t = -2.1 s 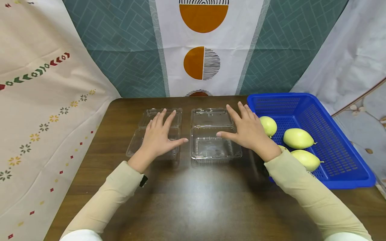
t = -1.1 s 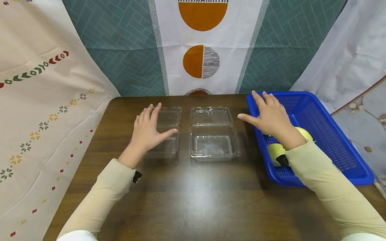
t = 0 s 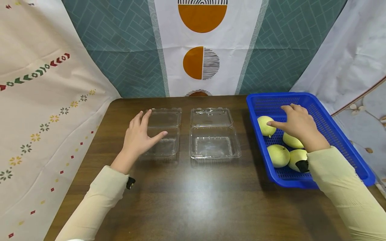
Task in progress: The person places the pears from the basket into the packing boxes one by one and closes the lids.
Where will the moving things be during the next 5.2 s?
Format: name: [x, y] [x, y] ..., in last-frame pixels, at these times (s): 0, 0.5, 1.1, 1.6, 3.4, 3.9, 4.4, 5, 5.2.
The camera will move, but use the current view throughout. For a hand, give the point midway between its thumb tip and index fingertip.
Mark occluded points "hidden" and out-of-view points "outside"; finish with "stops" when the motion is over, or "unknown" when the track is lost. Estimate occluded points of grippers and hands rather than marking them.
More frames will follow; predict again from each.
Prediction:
pale yellow-green pear: [295, 140] [295, 140] [295, 140] [295, 140] [289, 136] [289, 136] [288, 136] [285, 138] [285, 137]
left hand: [156, 121] [154, 125] [149, 129] [147, 131] [140, 143] [141, 145] stops
right hand: [274, 114] [280, 118] [286, 122] [290, 126] [294, 137] unknown

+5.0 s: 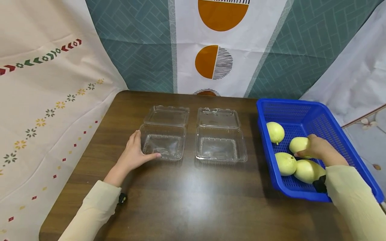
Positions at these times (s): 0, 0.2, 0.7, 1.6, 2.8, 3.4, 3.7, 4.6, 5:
pale yellow-green pear: [301, 147] [302, 147] [302, 148] [302, 145] [301, 139] [300, 137] [297, 134] [286, 126] [281, 122]
right hand: [303, 146] [303, 148] [303, 150] [304, 147] [302, 140] [300, 138] [297, 136] [287, 128] [281, 124]

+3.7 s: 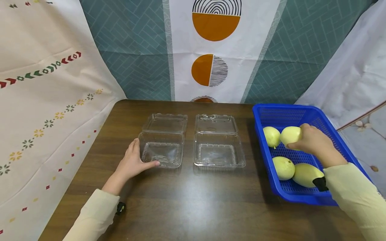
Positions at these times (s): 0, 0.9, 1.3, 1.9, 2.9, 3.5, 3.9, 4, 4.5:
pale yellow-green pear: [293, 137] [282, 129] [276, 126] [267, 123] [253, 120] [243, 118] [235, 119] [233, 119] [227, 123]
right hand: [293, 139] [282, 132] [277, 128] [267, 125] [253, 123] [243, 120] [236, 121] [234, 122] [227, 126]

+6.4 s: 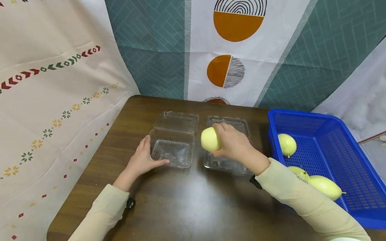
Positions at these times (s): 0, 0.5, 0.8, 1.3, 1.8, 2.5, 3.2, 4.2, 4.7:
pale yellow-green pear: [211, 139] [202, 139] [198, 140] [193, 140] [189, 143] [183, 148] [179, 150] [176, 152] [176, 152]
right hand: [211, 141] [202, 140] [198, 142] [192, 142] [188, 144] [182, 149] [178, 151] [175, 153] [175, 154]

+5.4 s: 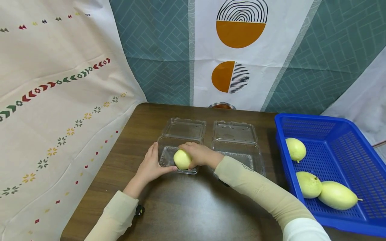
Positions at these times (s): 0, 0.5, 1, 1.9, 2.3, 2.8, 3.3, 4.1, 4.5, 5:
right hand: [182, 159] [181, 160] [181, 159] [183, 156] [185, 154] [190, 153] [194, 151] [206, 142] [212, 138] [219, 134]

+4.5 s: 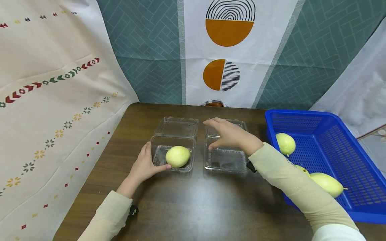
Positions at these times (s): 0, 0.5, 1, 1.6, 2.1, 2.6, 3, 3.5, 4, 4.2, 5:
right hand: [205, 135] [212, 132] [217, 129] [226, 125] [236, 121] [245, 120] [255, 120] [263, 122] [271, 124] [274, 125] [279, 131]

